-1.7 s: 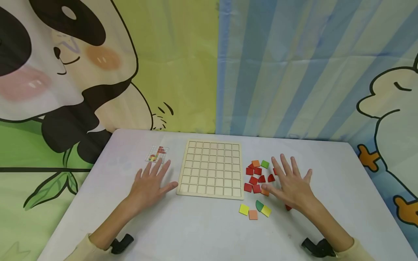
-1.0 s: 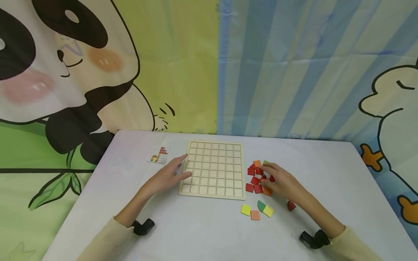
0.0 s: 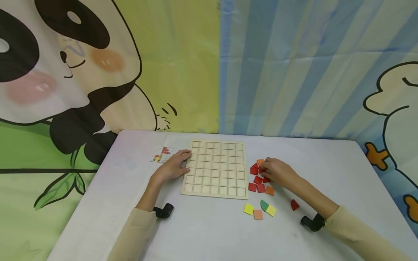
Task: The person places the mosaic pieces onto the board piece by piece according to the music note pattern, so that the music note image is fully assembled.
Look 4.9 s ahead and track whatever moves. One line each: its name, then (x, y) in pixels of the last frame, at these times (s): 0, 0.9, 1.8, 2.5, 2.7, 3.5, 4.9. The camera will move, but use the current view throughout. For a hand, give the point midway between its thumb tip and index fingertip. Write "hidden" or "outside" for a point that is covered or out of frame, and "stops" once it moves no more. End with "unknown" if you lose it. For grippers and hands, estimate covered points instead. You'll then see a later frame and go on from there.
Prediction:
red square tile: (261, 171) (242, 155) (218, 146) stops
right hand: (259, 175) (239, 157) (215, 148) (214, 148) (214, 148) (217, 148) (252, 177)

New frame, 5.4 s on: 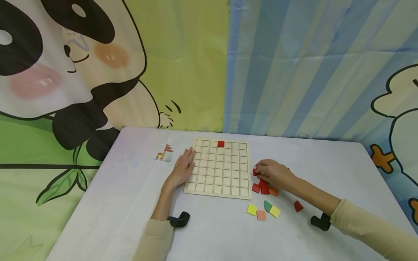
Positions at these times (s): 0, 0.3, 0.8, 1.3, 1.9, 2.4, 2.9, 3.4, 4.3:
red square tile: (256, 172) (256, 171) (229, 156) (220, 152) stops
right hand: (256, 178) (254, 175) (226, 159) (218, 154) (219, 156) (219, 155) (224, 154) (257, 184) (256, 194)

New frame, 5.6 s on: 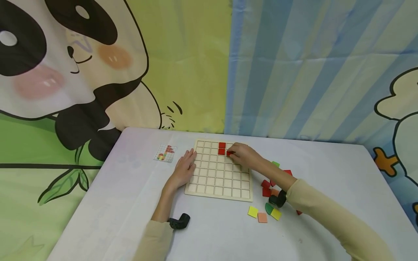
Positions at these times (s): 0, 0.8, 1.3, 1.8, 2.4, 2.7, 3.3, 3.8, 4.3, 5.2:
red square tile: (266, 192) (266, 192) (266, 192) (266, 192) (266, 192) (266, 192) (266, 194) (266, 194) (253, 186) (221, 161)
right hand: (227, 155) (226, 154) (227, 153) (227, 156) (252, 173) (264, 187) (265, 200) (265, 198) (251, 190) (218, 164)

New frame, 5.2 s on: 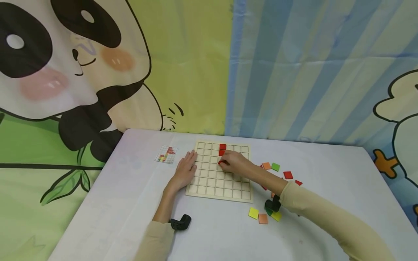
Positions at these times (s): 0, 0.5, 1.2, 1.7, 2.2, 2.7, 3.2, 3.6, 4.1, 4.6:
red square tile: (288, 175) (288, 175) (288, 175) (288, 175) (288, 175) (288, 175) (287, 173) (257, 170) (231, 162) (229, 160)
right hand: (219, 165) (219, 163) (222, 166) (252, 184) (290, 204) (288, 185) (286, 178) (256, 173) (229, 165) (228, 164)

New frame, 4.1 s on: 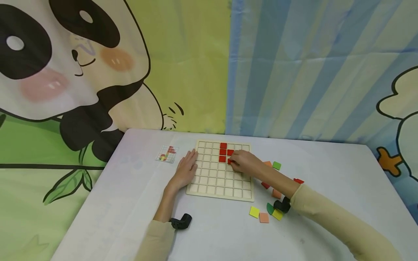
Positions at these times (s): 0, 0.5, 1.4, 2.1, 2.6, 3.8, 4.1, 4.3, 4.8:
red square tile: (265, 185) (265, 185) (265, 185) (265, 185) (268, 184) (238, 159) stops
right hand: (230, 164) (229, 163) (254, 181) (270, 191) (267, 189) (236, 162) (235, 163) (237, 164) (274, 176)

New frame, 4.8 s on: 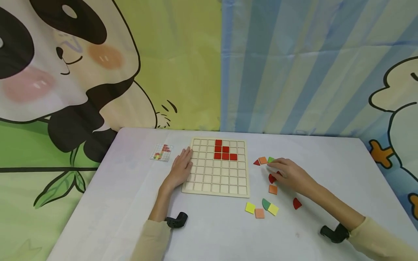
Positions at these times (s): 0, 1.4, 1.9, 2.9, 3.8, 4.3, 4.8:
red triangle tile: hidden (301, 174) (258, 163) (240, 158) stops
right hand: (269, 172) (296, 178) (256, 165) (238, 160) (269, 174) (292, 181) (291, 182)

